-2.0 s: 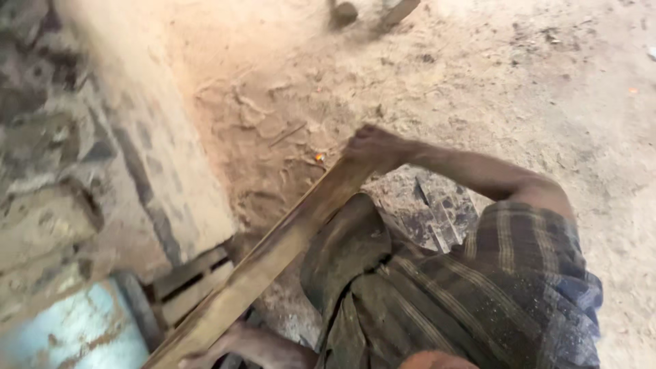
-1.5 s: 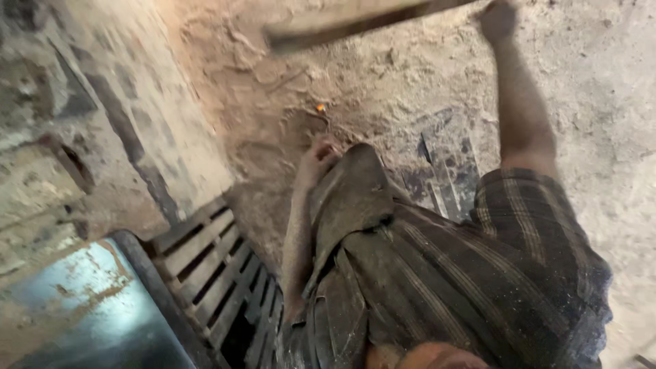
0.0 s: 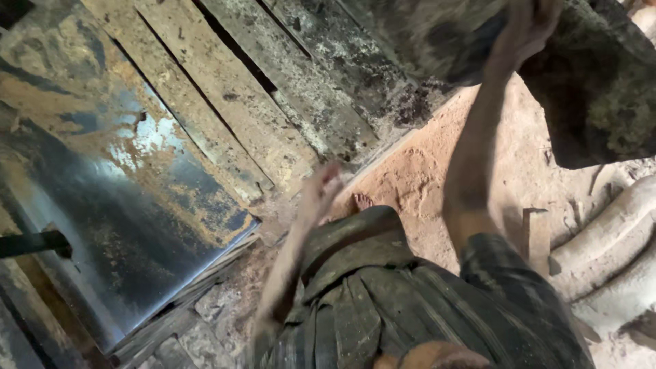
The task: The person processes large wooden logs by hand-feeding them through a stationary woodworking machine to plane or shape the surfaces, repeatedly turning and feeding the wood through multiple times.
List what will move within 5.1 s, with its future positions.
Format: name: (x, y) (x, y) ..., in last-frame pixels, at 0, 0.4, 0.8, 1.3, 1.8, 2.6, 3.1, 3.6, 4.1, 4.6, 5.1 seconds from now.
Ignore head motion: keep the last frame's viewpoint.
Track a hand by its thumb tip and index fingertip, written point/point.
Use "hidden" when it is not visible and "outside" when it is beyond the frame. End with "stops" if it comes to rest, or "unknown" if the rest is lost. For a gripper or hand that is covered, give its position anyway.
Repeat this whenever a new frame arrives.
curved bark-covered log: (451, 36) (369, 22) (368, 11) outside (330, 35) (227, 91) (237, 97) (289, 135) (302, 143) (287, 135) (306, 139)
thin dark spacer board: (43, 302) (43, 302) (43, 302) (43, 302) (43, 302) (43, 302) (43, 302) (43, 302) (197, 231) (232, 262) (161, 315)
left hand: (342, 183)/(338, 161) (386, 81)/(381, 44) (415, 110)/(414, 82) (422, 84)/(418, 67) (350, 132)/(330, 113) (197, 177)/(188, 173) (247, 161)/(213, 162) (323, 214)/(282, 198) (223, 275)/(213, 281) (288, 307)/(269, 299) (213, 271)/(145, 298)
right hand: (528, 0)/outside (368, 115)/(374, 106) (459, 53)/(447, 64) outside (319, 27)/(313, 21) (266, 120)/(258, 86) (245, 74)/(253, 42) (317, 111)/(314, 89) (322, 130)/(322, 109) (323, 130)/(320, 112) (348, 134)/(333, 140)

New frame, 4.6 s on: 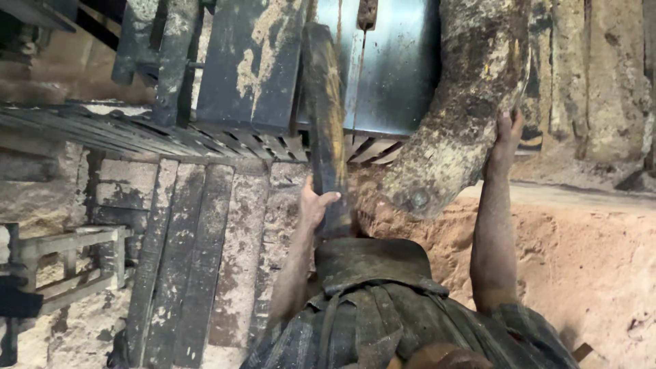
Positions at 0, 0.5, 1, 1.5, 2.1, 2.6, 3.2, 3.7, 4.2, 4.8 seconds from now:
curved bark-covered log: (472, 92) (466, 111) (480, 121) (423, 157) (393, 227) (380, 240) (375, 237) (376, 225) (380, 211) (379, 182)
thin dark spacer board: (326, 128) (251, 82) stops
left hand: (339, 194)/(327, 176) (338, 116)/(292, 79) (463, 220)/(438, 157) (381, 264)/(374, 233) (373, 314)/(396, 295) (369, 330)/(393, 320) (381, 330)/(399, 328) (383, 323)/(394, 324) (378, 319)/(396, 320) (374, 282)/(397, 284)
right hand: (506, 116)/(510, 103) (499, 140)/(479, 133) (444, 198)/(422, 191) (462, 241)/(436, 230) outside/(458, 312) outside/(447, 344) outside/(446, 334) outside/(445, 325) outside/(448, 316) (446, 335)/(449, 281)

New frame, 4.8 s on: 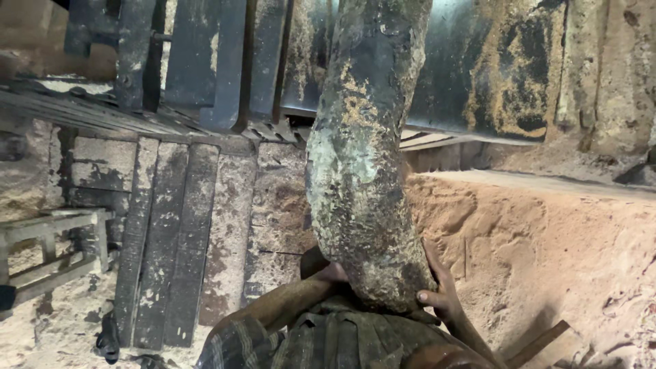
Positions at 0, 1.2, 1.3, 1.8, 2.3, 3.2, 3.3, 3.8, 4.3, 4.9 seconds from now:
curved bark-covered log: (361, 138) (357, 56) (357, 45) (365, 20) outside outside outside outside outside outside
left hand: (353, 243)/(376, 244) (342, 159)/(374, 160) (341, 152)/(374, 152) (331, 122)/(371, 118) (320, 71)/(363, 65) (394, 89)/(395, 81) (391, 102)/(393, 96) (368, 128)/(375, 127) (353, 163)/(359, 160) (384, 166)/(394, 170)
right hand: (421, 291)/(427, 241) (420, 197)/(428, 152) (421, 188)/(428, 143) (420, 184)/(443, 118) (430, 126)/(453, 70) outside outside outside (497, 50)/(523, 45) (555, 161)/(532, 152)

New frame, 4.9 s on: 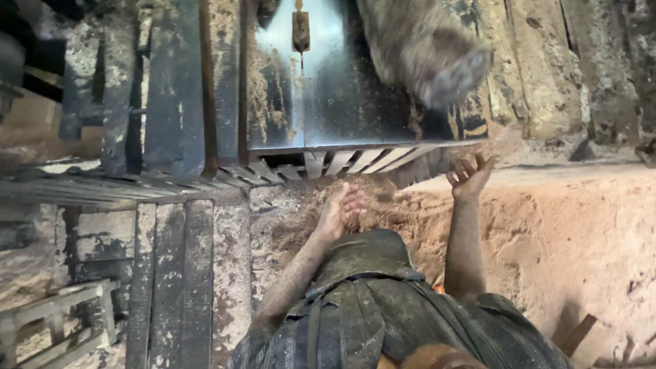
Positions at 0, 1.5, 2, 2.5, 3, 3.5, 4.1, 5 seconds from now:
curved bark-covered log: (420, 46) (361, 264) (357, 247) (353, 246) (350, 238) (347, 220) (352, 197) (352, 150)
left hand: (347, 186)/(358, 189) (328, 333)/(349, 324) (322, 310)/(342, 306) (318, 306)/(338, 303) (314, 297)/(335, 295) (311, 280)/(332, 278) (312, 260)/(328, 258) (322, 242)/(312, 210)
right hand: (497, 157)/(480, 153) (396, 338)/(388, 308) (394, 315)/(373, 308) (385, 313)/(381, 290) (379, 304)/(376, 280) (381, 285)/(357, 284) (389, 270)/(371, 269) (384, 257)/(386, 219)

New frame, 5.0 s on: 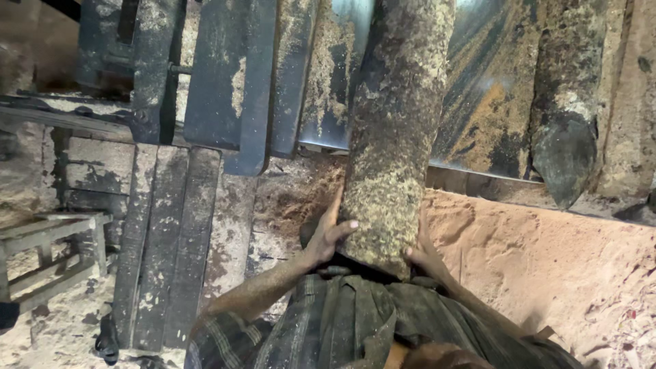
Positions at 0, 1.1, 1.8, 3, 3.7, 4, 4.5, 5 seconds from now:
curved bark-covered log: (396, 128) (395, 9) outside hidden hidden hidden (474, 264) (474, 264)
thin dark spacer board: (256, 87) (256, 87) (256, 87) (256, 87) (256, 87) (256, 87) (280, 90) (331, 151)
thick dark spacer board: (292, 78) (292, 78) (292, 78) (292, 78) (292, 78) (306, 63) (302, 110) (294, 77)
left hand: (352, 226)/(342, 185) (336, 104)/(339, 81) (336, 17)/(334, 4) (272, 97)/(229, 76) (279, 104)/(240, 82) (286, 102)/(249, 79) (298, 165)/(281, 146) (316, 266)/(320, 250)
right hand: (408, 253)/(413, 210) (426, 125)/(431, 97) (464, 27)/(440, 29) unknown

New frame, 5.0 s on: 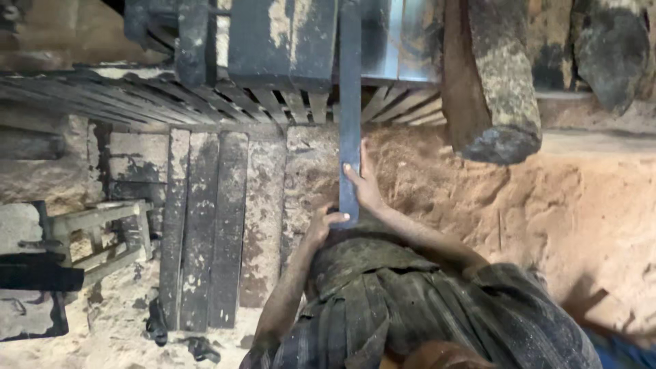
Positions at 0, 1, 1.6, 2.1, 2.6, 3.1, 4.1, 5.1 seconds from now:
curved bark-covered log: (492, 82) outside (614, 110) (405, 297) (377, 284) (364, 226) (350, 124) (348, 92)
thin dark spacer board: (351, 113) (347, 68) stops
left hand: (346, 218)/(347, 207) (423, 76)/(434, 85) (398, 122)/(431, 123) (352, 285)/(376, 279) (336, 281)/(370, 281) (332, 265)/(363, 265) (331, 212)/(358, 212) (350, 276)/(328, 204)
right hand: (345, 170)/(359, 142) (527, 61)/(547, 34) (456, 126)/(465, 96) (399, 294)/(416, 254) (382, 306)/(401, 262) (378, 287)/(400, 247) (372, 224)/(395, 189) (382, 252)/(368, 231)

